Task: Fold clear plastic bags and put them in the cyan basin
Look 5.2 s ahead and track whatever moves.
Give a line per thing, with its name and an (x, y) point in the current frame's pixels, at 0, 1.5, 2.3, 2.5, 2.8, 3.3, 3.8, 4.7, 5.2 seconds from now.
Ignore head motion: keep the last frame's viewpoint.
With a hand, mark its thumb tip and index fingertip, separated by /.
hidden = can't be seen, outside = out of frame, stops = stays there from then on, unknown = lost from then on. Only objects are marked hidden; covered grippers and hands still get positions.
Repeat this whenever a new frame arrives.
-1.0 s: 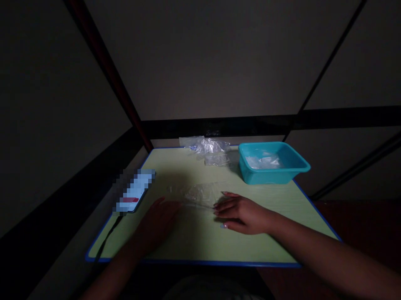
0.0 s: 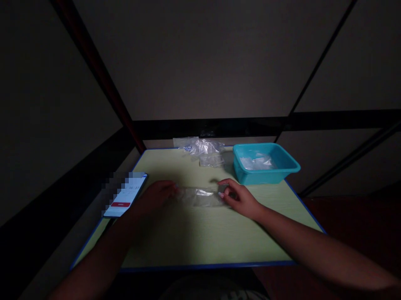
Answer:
clear plastic bag: (198, 197) (197, 208) (195, 202) (194, 200) (196, 201) (198, 194) (193, 196) (193, 204) (193, 204)
left hand: (178, 186)/(177, 195) (185, 231)/(192, 217) (180, 241)/(190, 225) (173, 230)/(184, 221) (172, 214)/(175, 210) (180, 191)/(178, 184) (177, 203)/(176, 183) (176, 219)/(180, 191) (182, 218)/(184, 210)
right hand: (220, 196)/(217, 186) (220, 250)/(208, 230) (218, 241)/(204, 228) (217, 228)/(206, 221) (220, 209)/(209, 193) (223, 194)/(217, 189) (219, 211)/(210, 194) (220, 224)/(203, 209) (218, 223)/(202, 208)

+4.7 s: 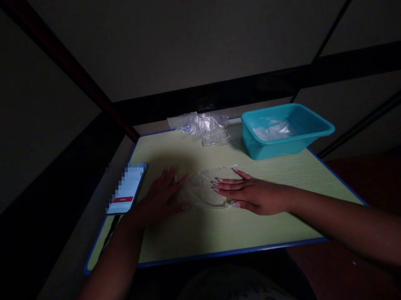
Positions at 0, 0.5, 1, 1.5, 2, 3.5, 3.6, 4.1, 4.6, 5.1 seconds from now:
clear plastic bag: (202, 188) (202, 189) (204, 185) (205, 185) (204, 181) (209, 181) (207, 182) (200, 183) (194, 185) (195, 186)
left hand: (185, 206)/(186, 176) (192, 206)/(192, 196) (186, 186)/(185, 190) (183, 179)/(181, 188) (181, 177)/(179, 188) (183, 177)/(183, 184) (184, 177)/(184, 182) (167, 169)/(162, 164) (236, 222)/(224, 187) (181, 208)/(172, 188)
right hand: (236, 206)/(214, 193) (233, 206)/(213, 192) (233, 192)/(229, 190) (227, 183)/(223, 179) (231, 175)/(224, 164) (236, 171)/(230, 158) (230, 179)/(223, 164) unknown

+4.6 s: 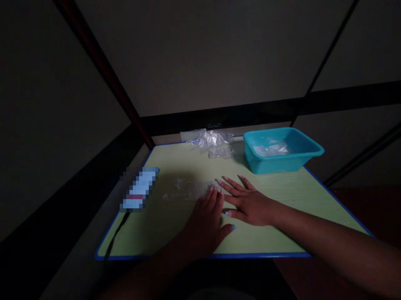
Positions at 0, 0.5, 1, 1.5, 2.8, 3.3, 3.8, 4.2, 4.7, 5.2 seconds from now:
clear plastic bag: (198, 191) (198, 193) (199, 189) (201, 192) (211, 189) (209, 189) stops
left hand: (233, 228)/(225, 195) (184, 212)/(178, 193) (224, 215)/(217, 188) (185, 196)/(179, 180) (203, 199)/(204, 178) (184, 178)/(181, 172) (181, 179)/(179, 178) (180, 178)/(180, 179) (179, 182)/(185, 174) (180, 183)/(182, 184)

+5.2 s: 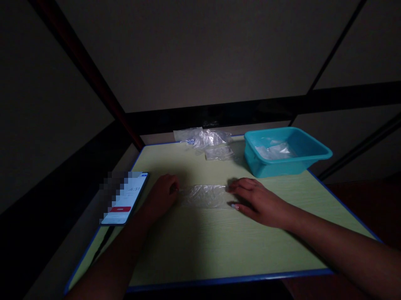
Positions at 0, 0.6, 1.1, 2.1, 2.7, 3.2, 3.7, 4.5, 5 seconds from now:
clear plastic bag: (204, 197) (203, 195) (205, 195) (211, 193) (209, 193) (211, 190) (206, 190) (211, 195) (208, 196)
left hand: (175, 190)/(177, 191) (182, 186)/(183, 172) (197, 210)/(199, 186) (197, 219)/(202, 191) (200, 228)/(210, 210) (199, 223)/(208, 200) (187, 196)/(189, 186) (184, 185)/(182, 194) (181, 183)/(180, 178)
right hand: (235, 206)/(226, 192) (236, 221)/(220, 196) (238, 222)/(221, 202) (242, 239)/(222, 205) (241, 238)/(222, 211) (240, 234)/(222, 209) (242, 217)/(226, 199) (242, 189)/(234, 182) (240, 193)/(232, 184)

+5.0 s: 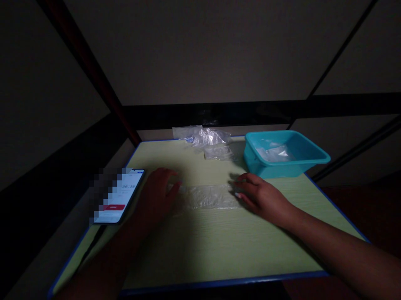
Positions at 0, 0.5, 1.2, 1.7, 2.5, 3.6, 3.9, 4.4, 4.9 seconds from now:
left hand: (180, 182)/(178, 177) (204, 223)/(208, 196) (177, 189)/(166, 190) (179, 211)/(172, 210) (185, 211)/(175, 206) (183, 261)/(198, 216) (185, 247)/(195, 207) (184, 217)/(188, 202) (189, 206)/(192, 199)
right hand: (239, 195)/(231, 185) (231, 229)/(217, 199) (233, 233)/(216, 201) unknown

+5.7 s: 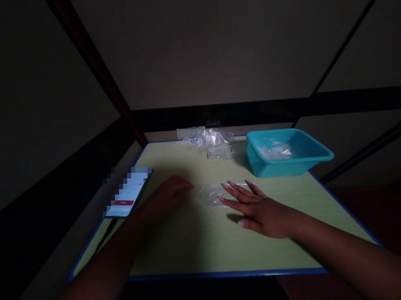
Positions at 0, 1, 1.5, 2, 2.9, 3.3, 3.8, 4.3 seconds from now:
clear plastic bag: (211, 195) (211, 195) (211, 195) (209, 196) (210, 196) (212, 196) (218, 196) (218, 197)
left hand: (187, 193)/(193, 191) (193, 190)/(199, 181) (184, 186)/(189, 179) (191, 192)/(194, 179) (183, 189)/(175, 191) (183, 190)/(176, 186) (206, 210)/(205, 188) (212, 229)/(215, 194)
right hand: (236, 225)/(221, 201) (236, 225)/(221, 201) (237, 226)/(221, 201) (237, 222)/(222, 194) (239, 200)/(228, 184) (246, 188)/(245, 185) (244, 187)/(248, 183) (242, 196)/(243, 187)

